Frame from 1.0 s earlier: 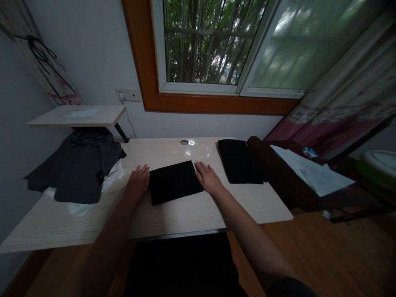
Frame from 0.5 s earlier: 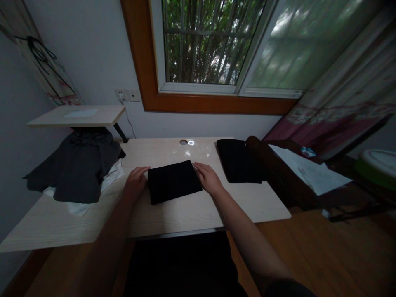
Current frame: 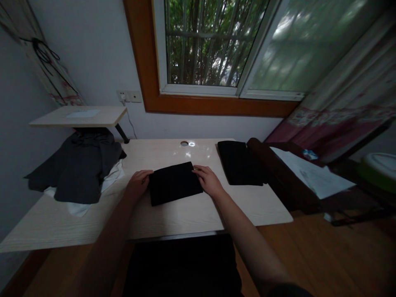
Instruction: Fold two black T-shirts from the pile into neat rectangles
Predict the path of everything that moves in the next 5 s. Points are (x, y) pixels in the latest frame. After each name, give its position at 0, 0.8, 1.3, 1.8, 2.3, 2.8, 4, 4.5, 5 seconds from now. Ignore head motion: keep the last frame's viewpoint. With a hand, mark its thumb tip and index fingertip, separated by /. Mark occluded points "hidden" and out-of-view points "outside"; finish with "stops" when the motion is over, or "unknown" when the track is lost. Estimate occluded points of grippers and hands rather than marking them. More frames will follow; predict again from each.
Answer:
black T-shirt with white and yellow print: (175, 182) (175, 183) (175, 183) (175, 183) (175, 183) (175, 183) (171, 180) (168, 178) (175, 182)
left hand: (148, 177)/(154, 173) (147, 177)/(152, 173) (151, 177)/(156, 171) (153, 176)/(157, 170) (153, 177)/(157, 171) (167, 202)/(176, 187) (147, 194)/(158, 183) (145, 186)/(147, 181) (151, 175)/(151, 176)
right hand: (200, 176)/(191, 171) (200, 175)/(192, 172) (194, 179)/(187, 171) (191, 178)/(188, 169) (193, 177)/(189, 169) (194, 176)/(190, 169) (188, 195)/(181, 185) (194, 177)/(190, 175) (197, 165)/(196, 167)

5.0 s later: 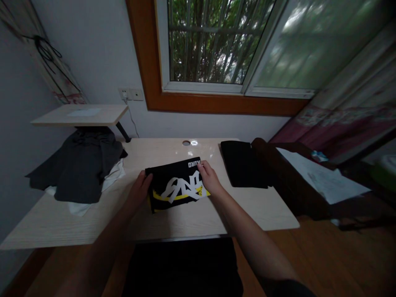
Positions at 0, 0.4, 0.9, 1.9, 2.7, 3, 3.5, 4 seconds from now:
left hand: (152, 176)/(152, 176) (156, 177)/(156, 167) (169, 185)/(170, 175) (155, 189)/(155, 176) (157, 171)/(159, 168) (156, 176)/(159, 177) (159, 183)/(162, 184) (163, 192)/(168, 191)
right hand: (199, 166)/(197, 168) (192, 168)/(190, 161) (177, 181)/(179, 169) (194, 191)/(192, 177) (198, 186)/(197, 185) (201, 183)/(199, 182) (196, 187)/(192, 183) (198, 183)/(193, 176)

